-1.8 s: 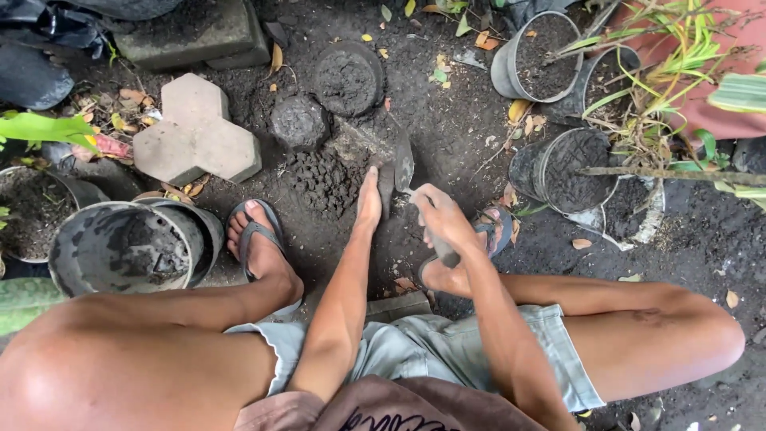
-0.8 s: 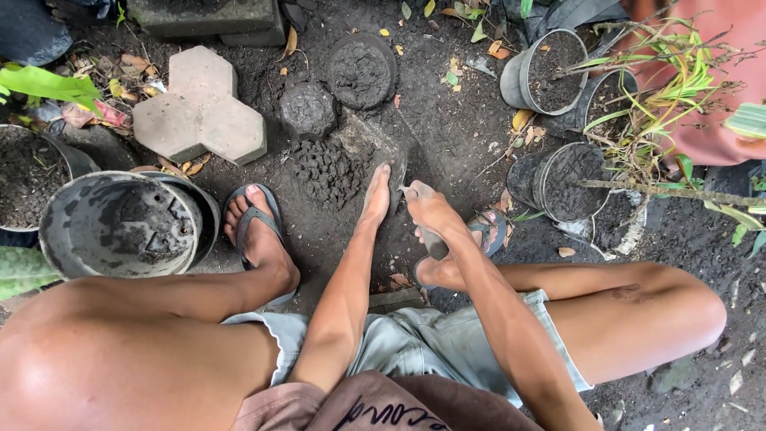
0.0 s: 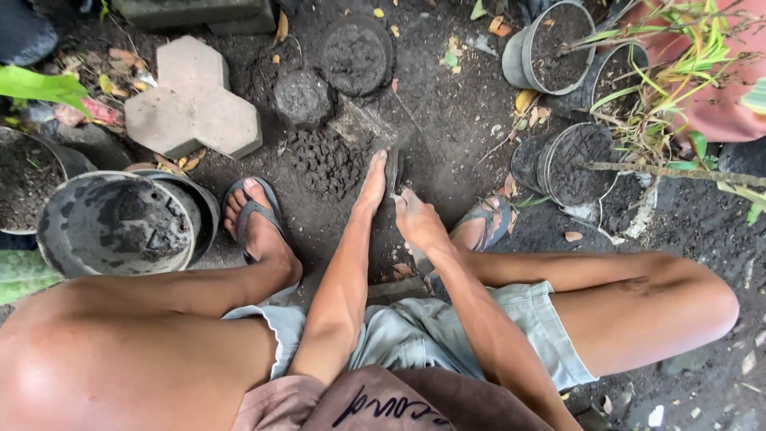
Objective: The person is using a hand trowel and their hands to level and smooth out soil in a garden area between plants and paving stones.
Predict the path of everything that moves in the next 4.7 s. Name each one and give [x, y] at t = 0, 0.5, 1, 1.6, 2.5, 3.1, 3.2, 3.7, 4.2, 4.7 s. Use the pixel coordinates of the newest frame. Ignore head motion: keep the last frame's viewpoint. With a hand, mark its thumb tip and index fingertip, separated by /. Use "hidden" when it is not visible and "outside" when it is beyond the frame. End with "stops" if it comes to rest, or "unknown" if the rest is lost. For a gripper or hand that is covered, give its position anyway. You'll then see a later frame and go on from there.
metal hand trowel: [394, 192] [389, 203] [387, 207] [390, 209] [390, 207] [400, 194] [396, 189] [388, 195] [385, 202] [385, 207]
left hand: [386, 147]/[385, 146] [386, 150]/[384, 149] [384, 145]/[384, 148] [379, 144]/[376, 146] [395, 140]/[384, 139] [383, 153]/[378, 153] [382, 151]/[378, 153] [376, 149]/[374, 150] [385, 150]/[371, 147] [382, 147]/[367, 148]
right hand: [407, 200]/[407, 199] [397, 218]/[399, 213] [398, 221]/[398, 216] [394, 225]/[403, 219] [398, 225]/[406, 217] [407, 203]/[413, 201] [402, 199]/[409, 198] [394, 206]/[405, 203] [394, 213]/[402, 206] [397, 218]/[402, 214]

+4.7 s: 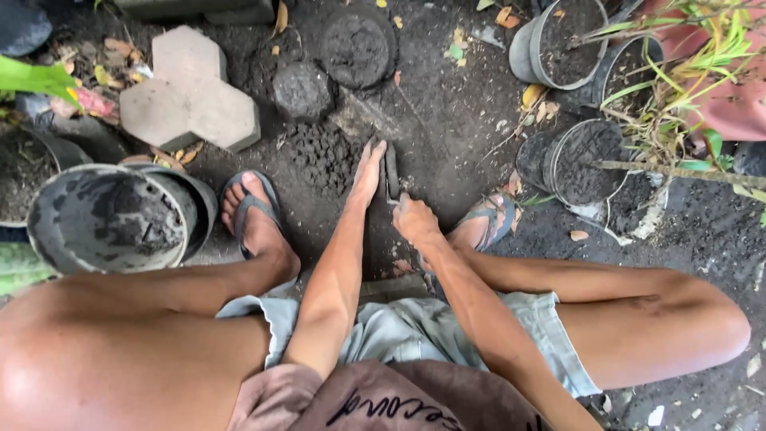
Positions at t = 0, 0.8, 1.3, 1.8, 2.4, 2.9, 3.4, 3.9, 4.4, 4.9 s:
metal hand trowel: [389, 198] [392, 192] [439, 231] [429, 194] [434, 166] [424, 176] [424, 177] [411, 201] [425, 178] [423, 181]
thick round mud cake: [381, 172] [374, 171] [352, 168] [321, 144] stops
thin round mud slice: [393, 170] [393, 170] [393, 170] [388, 154] [386, 167] [382, 162] [388, 165] [382, 167] [380, 162] [387, 159]
left hand: [387, 136]/[372, 137] [364, 143]/[361, 147] [356, 161]/[346, 158] [401, 166]/[375, 158] [390, 171]/[375, 171] [389, 181]/[365, 155] [419, 189]/[401, 161] [388, 182]/[356, 177] [383, 183]/[349, 187] [382, 184]/[357, 175]
right hand: [400, 209]/[406, 206] [396, 210]/[409, 209] [452, 253]/[446, 249] [434, 213]/[439, 206] [438, 192]/[440, 178] [428, 195]/[432, 202] [428, 196]/[433, 202] [418, 215]/[423, 213] [432, 194]/[440, 186] [434, 198]/[437, 198]

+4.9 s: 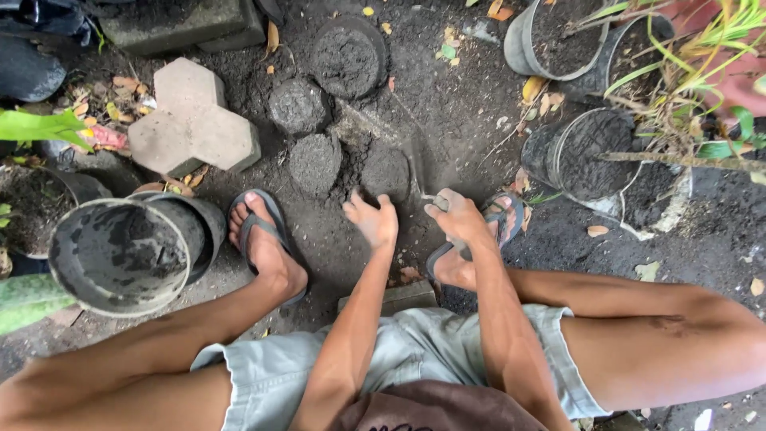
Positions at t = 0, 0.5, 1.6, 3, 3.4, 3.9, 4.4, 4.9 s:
metal hand trowel: [423, 192] [413, 188] [413, 194] [411, 186] [410, 186] [414, 201] [420, 199] [407, 192]
left hand: [382, 197]/[357, 190] [394, 187]/[386, 164] [398, 188]/[396, 165] [391, 187]/[388, 160] [391, 187]/[391, 160] [393, 186]/[393, 160] [388, 191]/[385, 163] [389, 206]/[388, 174]
right hand: [434, 209]/[439, 208] [426, 204]/[441, 206] [424, 207]/[445, 203] [422, 198]/[442, 199] [425, 198]/[440, 205] [425, 216]/[440, 222] [435, 212]/[448, 222] [415, 204]/[433, 209]

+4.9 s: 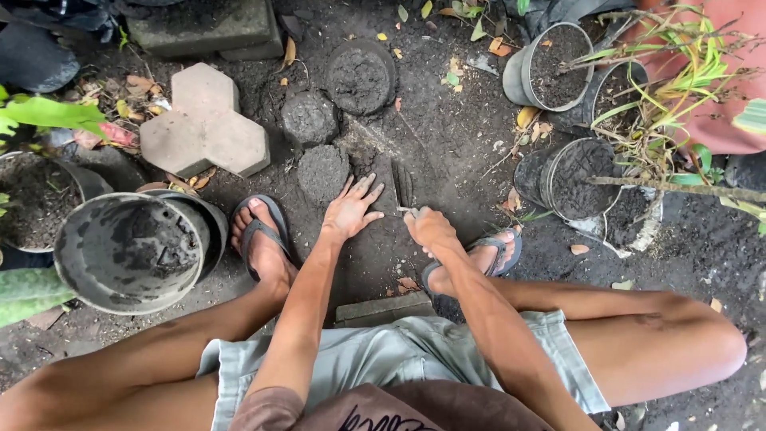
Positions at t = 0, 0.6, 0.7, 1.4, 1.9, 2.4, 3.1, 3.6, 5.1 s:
metal hand trowel: [400, 205] [399, 207] [400, 206] [393, 199] [388, 198] [393, 204] [398, 237] [383, 199] [380, 206]
left hand: [382, 218]/[382, 187] [385, 213]/[382, 183] [387, 217]/[381, 180] [375, 218]/[371, 181] [376, 215]/[371, 181] [379, 213]/[373, 183] [376, 209]/[371, 182] [368, 206]/[367, 182] [363, 207]/[361, 185]
right hand: [408, 217]/[424, 223] [408, 220]/[421, 226] [410, 217]/[422, 224] [406, 207]/[421, 211] [401, 207]/[415, 212] [406, 215]/[421, 220] [410, 250]/[430, 251] [395, 210]/[411, 217] [392, 215]/[406, 220]

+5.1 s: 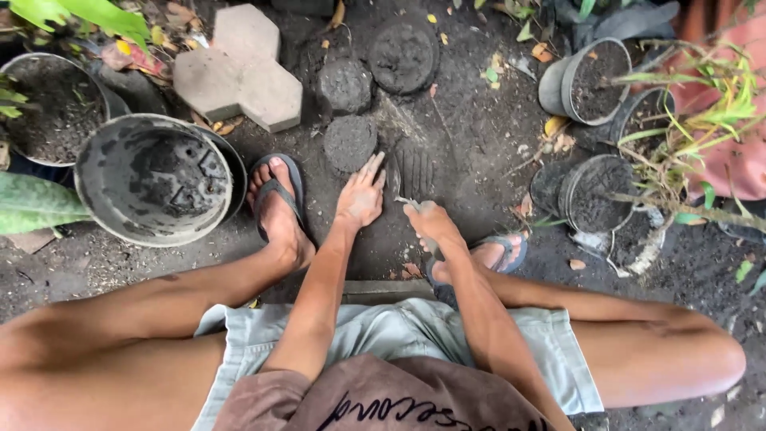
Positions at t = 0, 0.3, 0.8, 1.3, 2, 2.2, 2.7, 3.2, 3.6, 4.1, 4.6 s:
metal hand trowel: [397, 195] [397, 196] [402, 225] [404, 194] [404, 196] [402, 202] [409, 234] [412, 190] [413, 192] [409, 197] [408, 211]
left hand: [380, 193]/[382, 171] [377, 196]/[384, 173] [378, 194]/[384, 172] [394, 207]/[391, 171] [393, 198]/[395, 171] [393, 199]/[395, 172] [393, 200]/[394, 174] [397, 197]/[397, 171] stops
right hand: [409, 206]/[419, 214] [410, 208]/[420, 216] [419, 238]/[423, 251] [416, 211]/[428, 214] [417, 208]/[427, 216] [416, 215]/[424, 225] [413, 250]/[433, 252] [422, 204]/[434, 208] [422, 205]/[434, 211] [422, 209]/[431, 222] [414, 226]/[427, 236]

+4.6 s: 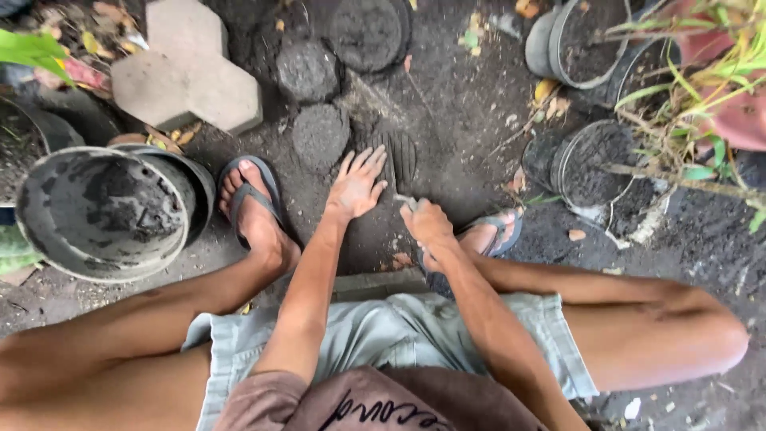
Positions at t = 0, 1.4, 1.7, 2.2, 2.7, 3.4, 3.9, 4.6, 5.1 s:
metal hand trowel: [396, 193] [433, 164] [421, 175] [411, 183] [411, 189] [402, 170] [439, 156] [415, 177] [411, 172]
left hand: [384, 184]/[383, 155] [369, 176]/[377, 152] [377, 183]/[374, 173] [376, 179]/[371, 184] [372, 191]/[367, 193] [359, 141]/[354, 139] [366, 112]/[371, 114] [372, 171]/[383, 154] [388, 173]/[387, 172]
right hand: [404, 209]/[419, 216] [444, 183]/[461, 181] [431, 193]/[443, 192] [420, 203]/[433, 201] [420, 212]/[432, 203] [403, 187]/[406, 203] [435, 172]/[431, 190] [424, 194]/[433, 196] [419, 187]/[431, 194]

